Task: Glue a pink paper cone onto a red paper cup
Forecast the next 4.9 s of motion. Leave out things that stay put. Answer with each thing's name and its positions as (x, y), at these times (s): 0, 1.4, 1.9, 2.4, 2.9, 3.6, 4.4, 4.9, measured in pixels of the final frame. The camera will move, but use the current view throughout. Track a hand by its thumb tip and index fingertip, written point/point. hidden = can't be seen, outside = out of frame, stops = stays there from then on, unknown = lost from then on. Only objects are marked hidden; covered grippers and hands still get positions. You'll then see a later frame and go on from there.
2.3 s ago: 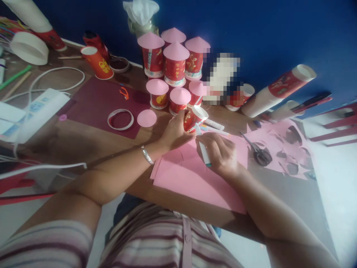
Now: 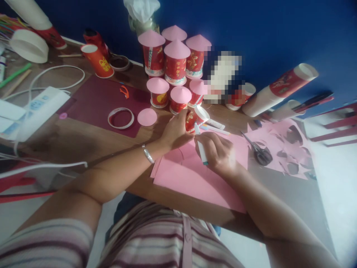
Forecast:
small red paper cup: (196, 119) (194, 117) (191, 112) (192, 112) (196, 116) (197, 117) (197, 123) (193, 118)
white marker with teal end: (201, 147) (199, 148) (224, 126) (216, 126) (212, 125) (220, 122) (226, 119) (219, 124)
left hand: (196, 131)/(192, 118) (195, 128)/(188, 116) (202, 126)/(194, 112) (202, 126)/(196, 112) (205, 131)/(200, 111) (197, 133)/(193, 106) (206, 138)/(204, 122) (202, 122)/(199, 114)
right hand: (200, 141)/(196, 138) (199, 143)/(193, 143) (210, 131)/(210, 123) (201, 132)/(206, 120) (201, 134)/(204, 117) (204, 131)/(214, 112) (212, 125)/(220, 111) (199, 136)/(212, 115)

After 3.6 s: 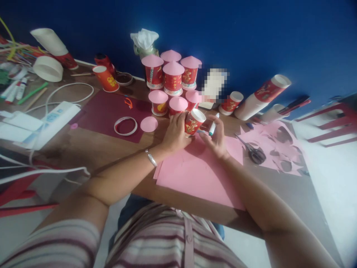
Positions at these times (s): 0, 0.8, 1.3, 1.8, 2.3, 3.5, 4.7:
small red paper cup: (194, 122) (194, 127) (190, 123) (192, 122) (194, 126) (194, 129) (192, 131)
white marker with teal end: (214, 126) (218, 123) (212, 127) (214, 126) (217, 124) (221, 125) (210, 126)
left hand: (195, 137)/(190, 113) (202, 140)/(200, 126) (198, 125)/(195, 119) (194, 124)/(195, 119) (200, 135)/(196, 121) (197, 139)/(196, 125) (194, 138)/(197, 124)
right hand: (200, 134)/(208, 117) (207, 128)/(213, 116) (196, 138)/(206, 120) (199, 133)/(207, 119) (206, 127)/(209, 119) (216, 130)/(212, 119) (205, 134)/(202, 130)

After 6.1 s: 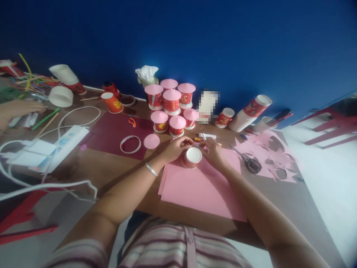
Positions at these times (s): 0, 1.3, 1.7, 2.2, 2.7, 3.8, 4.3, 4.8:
white marker with teal end: (205, 138) (202, 147) (202, 147) (202, 147) (202, 147) (202, 147) (202, 147) (196, 131)
left hand: (194, 147)/(193, 145) (189, 140)/(189, 140) (189, 142)/(188, 143) (191, 143)/(190, 145) (189, 143)/(190, 144) (190, 143)/(190, 143) (192, 145)/(191, 146) (204, 132)/(201, 136)
right hand: (197, 146)/(199, 148) (210, 149)/(208, 149) (213, 147)/(212, 150) (212, 140)/(213, 143) (208, 144)/(206, 142) (210, 152)/(202, 150) (205, 152)/(203, 154) (198, 141)/(195, 142)

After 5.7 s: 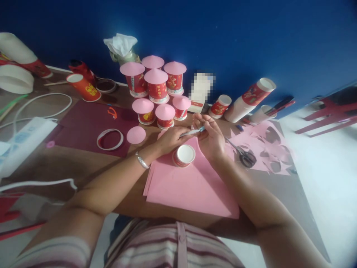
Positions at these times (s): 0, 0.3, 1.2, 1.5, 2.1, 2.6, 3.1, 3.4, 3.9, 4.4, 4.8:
white glue stick: (199, 129) (199, 129) (199, 129) (199, 129) (199, 129) (200, 123) (192, 122) (187, 122) (214, 116) (194, 133) (188, 137)
glue stick cap: hidden hidden hidden hidden hidden hidden (188, 114) (178, 118) (145, 110) (175, 138) hidden
left hand: (196, 135)/(197, 135) (195, 135)/(198, 134) (190, 138)/(193, 136) (184, 137)/(191, 130) (184, 137)/(186, 137) (185, 134)/(188, 135) (195, 129)/(192, 122) (191, 124)/(188, 119) (156, 116)/(154, 116) (174, 140)/(175, 139) (188, 148)/(185, 131)
right hand: (205, 121)/(205, 118) (208, 120)/(206, 116) (195, 132)/(190, 134) (201, 136)/(200, 135) (208, 133)/(205, 133) (205, 126)/(201, 122) (193, 130)/(190, 126) (194, 127)/(190, 124) (216, 121)/(212, 118) (202, 128)/(199, 126) (197, 134)/(193, 130)

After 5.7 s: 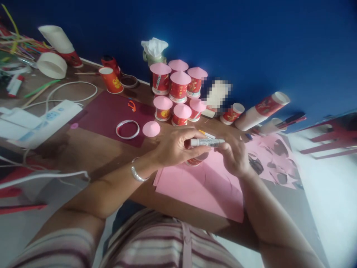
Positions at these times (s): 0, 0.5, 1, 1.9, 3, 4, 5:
small red paper cup: (197, 156) (197, 156) (199, 154) (196, 147) stops
white glue stick: (207, 142) (205, 142) (234, 132) (225, 137) (224, 139) (221, 141) (217, 137)
left hand: (211, 149)/(209, 142) (210, 149)/(207, 143) (203, 162)/(203, 127) (201, 156)/(201, 138) (200, 161)/(199, 143) stops
right hand: (222, 144)/(216, 151) (218, 145)/(212, 150) (243, 129)/(238, 130) (224, 137)/(225, 133) (216, 138)/(220, 138) (209, 140)/(218, 143) (207, 135)/(214, 138)

